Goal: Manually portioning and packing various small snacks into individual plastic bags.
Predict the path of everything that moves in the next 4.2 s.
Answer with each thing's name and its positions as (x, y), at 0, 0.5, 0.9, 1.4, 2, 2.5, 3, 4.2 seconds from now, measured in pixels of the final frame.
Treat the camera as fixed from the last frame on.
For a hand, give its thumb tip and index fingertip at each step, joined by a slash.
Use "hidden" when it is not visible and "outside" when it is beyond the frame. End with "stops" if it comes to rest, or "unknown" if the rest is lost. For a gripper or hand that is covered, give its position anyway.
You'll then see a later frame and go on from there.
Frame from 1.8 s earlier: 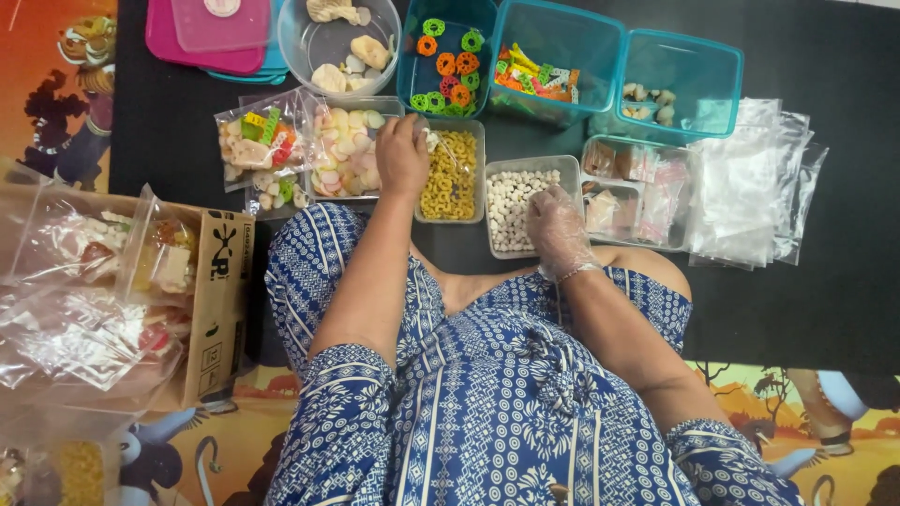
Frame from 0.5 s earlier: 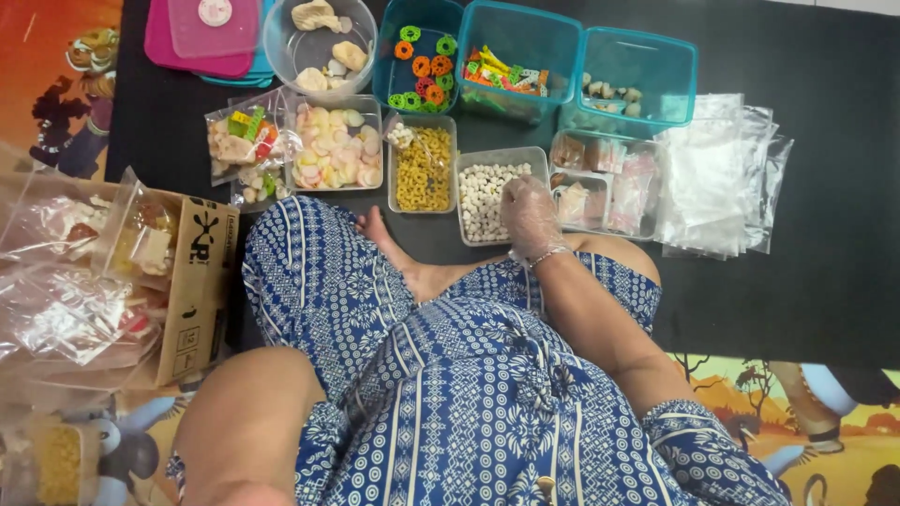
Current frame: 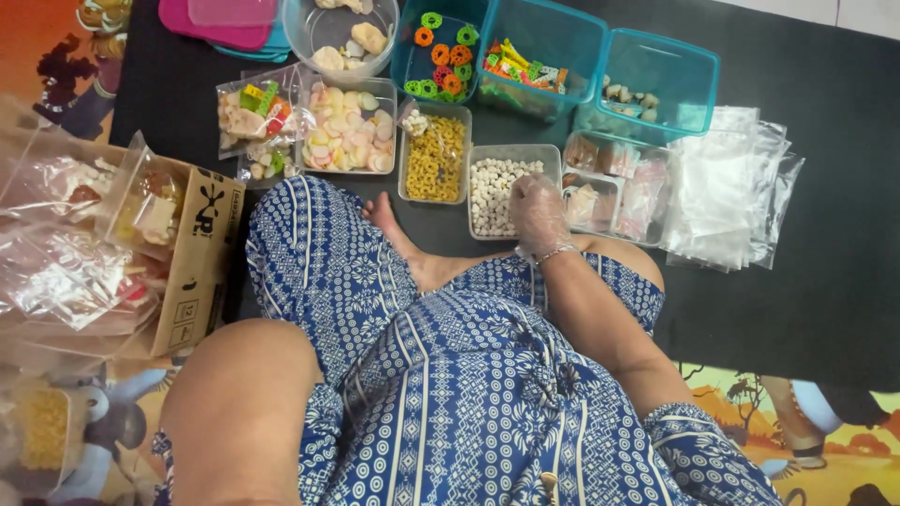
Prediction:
right hand: (517, 192)/(514, 192) (515, 192)/(513, 196) (519, 193)/(517, 199) (525, 199)/(522, 204) (525, 193)/(527, 193) (527, 194)/(531, 197) (528, 194)/(531, 197) (587, 173)/(591, 171)

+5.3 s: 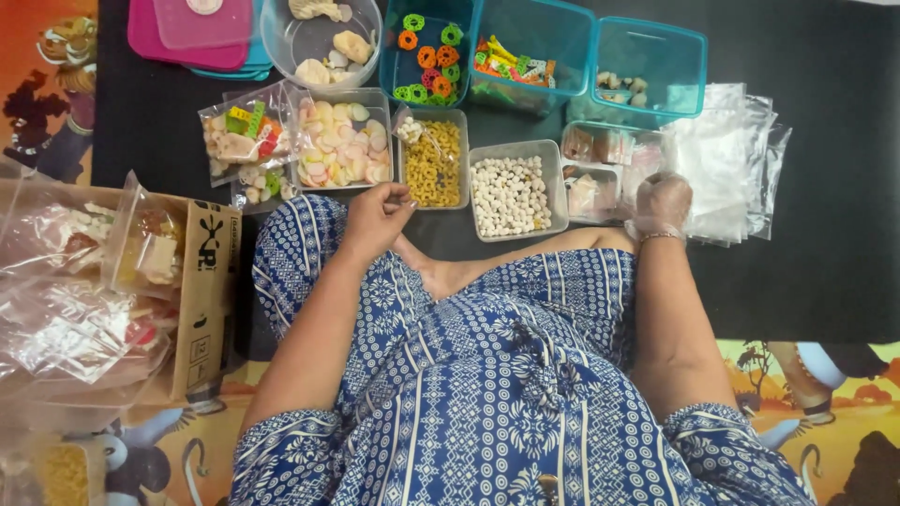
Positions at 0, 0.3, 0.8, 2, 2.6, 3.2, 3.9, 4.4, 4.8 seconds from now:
small clear plastic bag: hidden (653, 196) (487, 221) (457, 218) (443, 203) (443, 204) (454, 229) stops
left hand: (413, 208)/(408, 192) (416, 209)/(413, 192) (477, 232)/(474, 207) (453, 222)/(452, 205) (448, 219)/(448, 215) (451, 222)/(450, 215) (451, 224)/(450, 225) (446, 221)/(441, 230) (450, 216)/(440, 230)
right hand: (654, 183)/(651, 177) (661, 168)/(668, 164) (506, 208)/(499, 208) (454, 225)/(455, 215) (448, 225)/(454, 218) (454, 228)/(454, 220) (462, 220)/(461, 225) (457, 232)/(452, 223) (457, 237)/(452, 224)

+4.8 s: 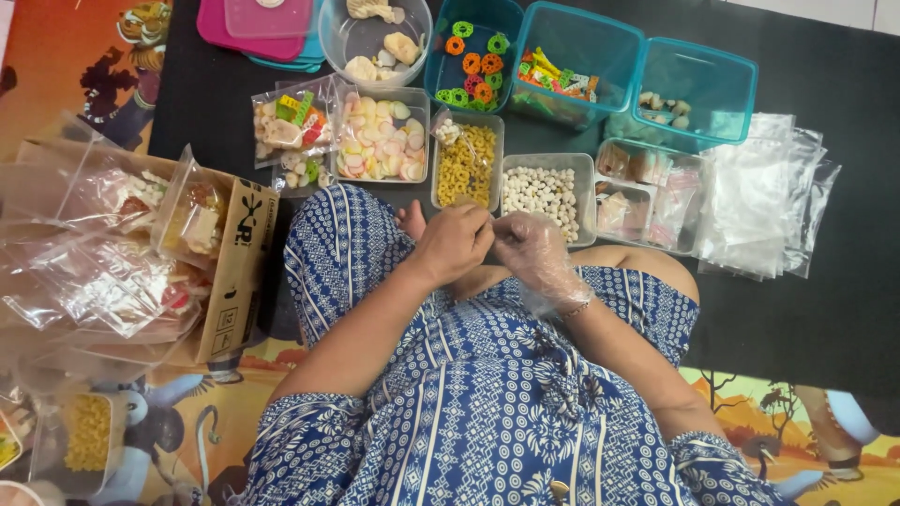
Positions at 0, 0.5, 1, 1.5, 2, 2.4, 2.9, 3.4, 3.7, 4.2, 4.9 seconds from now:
small clear plastic bag: (492, 228) (493, 231) (492, 233) (489, 236) (493, 238) (498, 238) (496, 238) (495, 231) (490, 241) (496, 233) (468, 207)
left hand: (491, 219)/(478, 232) (488, 228)/(472, 239) (488, 226)/(472, 240) (494, 253)/(487, 208) (500, 248)/(487, 219) (510, 248)/(494, 211) (498, 245)/(494, 206) (500, 244)/(497, 223) (483, 224)/(487, 237) (500, 250)/(501, 210) (484, 213)/(472, 191)
right hand: (494, 241)/(490, 228) (504, 229)/(502, 222) (496, 239)/(490, 225) (498, 236)/(492, 230) (497, 234)/(495, 222) (507, 232)/(499, 217) (504, 231)/(498, 222) (512, 224)/(507, 223) (520, 220)/(513, 230) (500, 235)/(502, 235) (521, 208)/(519, 205)

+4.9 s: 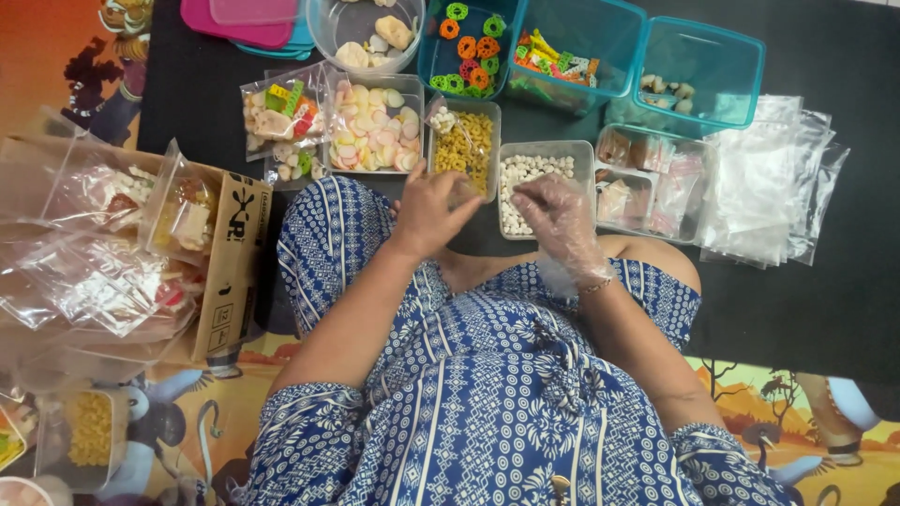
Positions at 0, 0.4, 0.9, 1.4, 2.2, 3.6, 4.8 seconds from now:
small clear plastic bag: (461, 197) (417, 168) (412, 164) (442, 168) (465, 168) (459, 153) (467, 168)
left hand: (477, 202)/(465, 180) (435, 163)/(416, 146) (435, 164)/(417, 144) (455, 175)/(440, 152) (477, 182)/(460, 160) (468, 167)/(452, 145) (477, 181)/(463, 164)
right hand: (515, 197)/(513, 194) (460, 184)/(449, 175) (433, 164)/(444, 176) (461, 165)/(463, 156) (470, 160)/(459, 147) (476, 158)/(478, 145) (471, 158)/(464, 156)

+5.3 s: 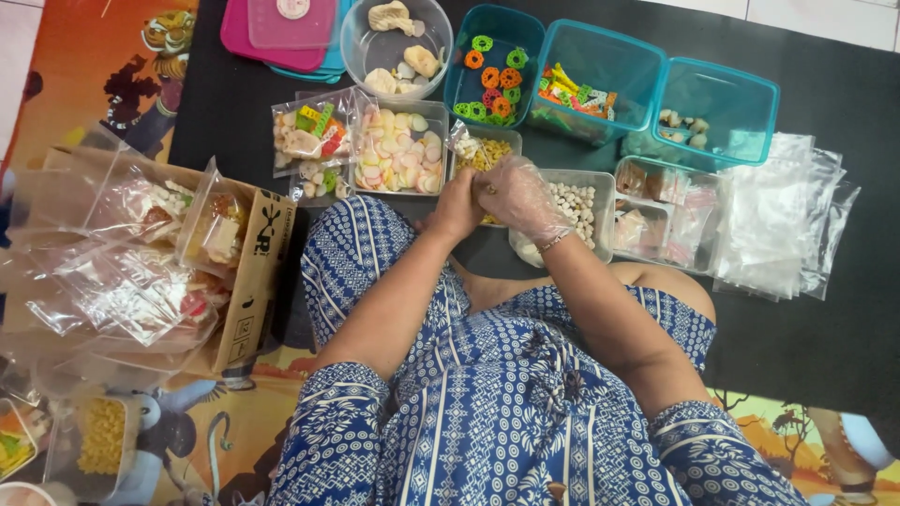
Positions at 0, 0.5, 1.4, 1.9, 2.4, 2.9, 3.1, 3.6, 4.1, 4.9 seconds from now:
small clear plastic bag: (480, 190) (479, 188) (484, 191) (474, 179) (488, 192) (492, 191) (492, 191) (483, 188) (454, 169) (455, 173)
left hand: (485, 199)/(477, 178) (494, 195)/(488, 180) (489, 197)/(491, 178) (468, 162)/(468, 161) (492, 188)/(493, 177) (489, 207)/(490, 191) (491, 206)/(489, 194) (498, 209)/(487, 166) (472, 168)/(456, 153) (470, 174)/(458, 157)
right hand: (477, 191)/(477, 184) (483, 178)/(493, 179) (487, 182)/(492, 183) (504, 181)/(506, 177) (494, 189)/(493, 181) (501, 176)/(503, 171) (503, 178)/(504, 174) (491, 180)/(488, 173) (500, 174)/(497, 164) (487, 181)/(486, 176)

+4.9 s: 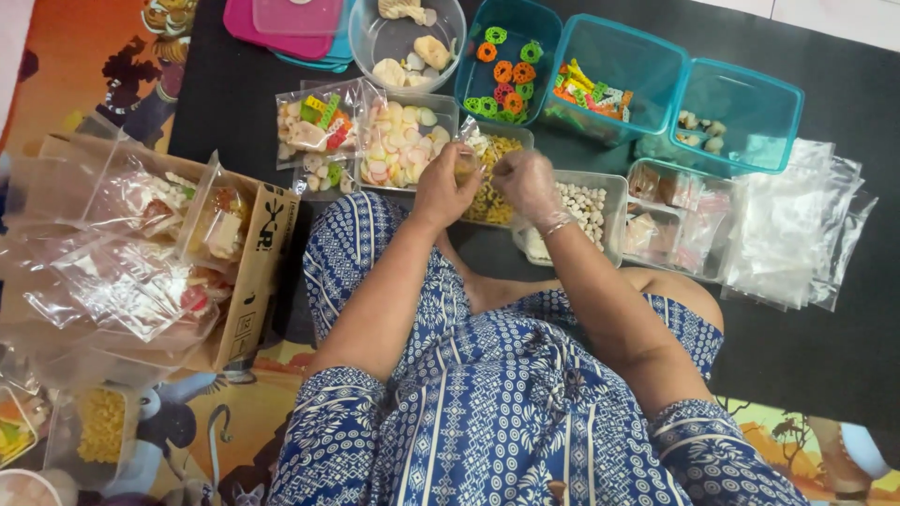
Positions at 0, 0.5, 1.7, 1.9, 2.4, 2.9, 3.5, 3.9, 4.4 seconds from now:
small clear plastic bag: (465, 169) (488, 183) (483, 179) (483, 182) (472, 171) (480, 179) (497, 188) (501, 192) (495, 203)
left hand: (481, 170)/(468, 153) (503, 197)/(490, 178) (494, 189)/(486, 172) (494, 190)/(486, 175) (482, 172)/(472, 158) (491, 186)/(484, 164) (503, 189)/(501, 173) (502, 192)/(501, 181) (500, 192)/(497, 187)
right hand: (497, 178)/(495, 172) (487, 167)/(489, 160) (493, 230)/(497, 222) (496, 224)/(502, 215) (487, 217)/(489, 218) (482, 180)/(485, 170) (509, 182)/(510, 174) (510, 182)/(514, 175) (511, 201)/(508, 193)

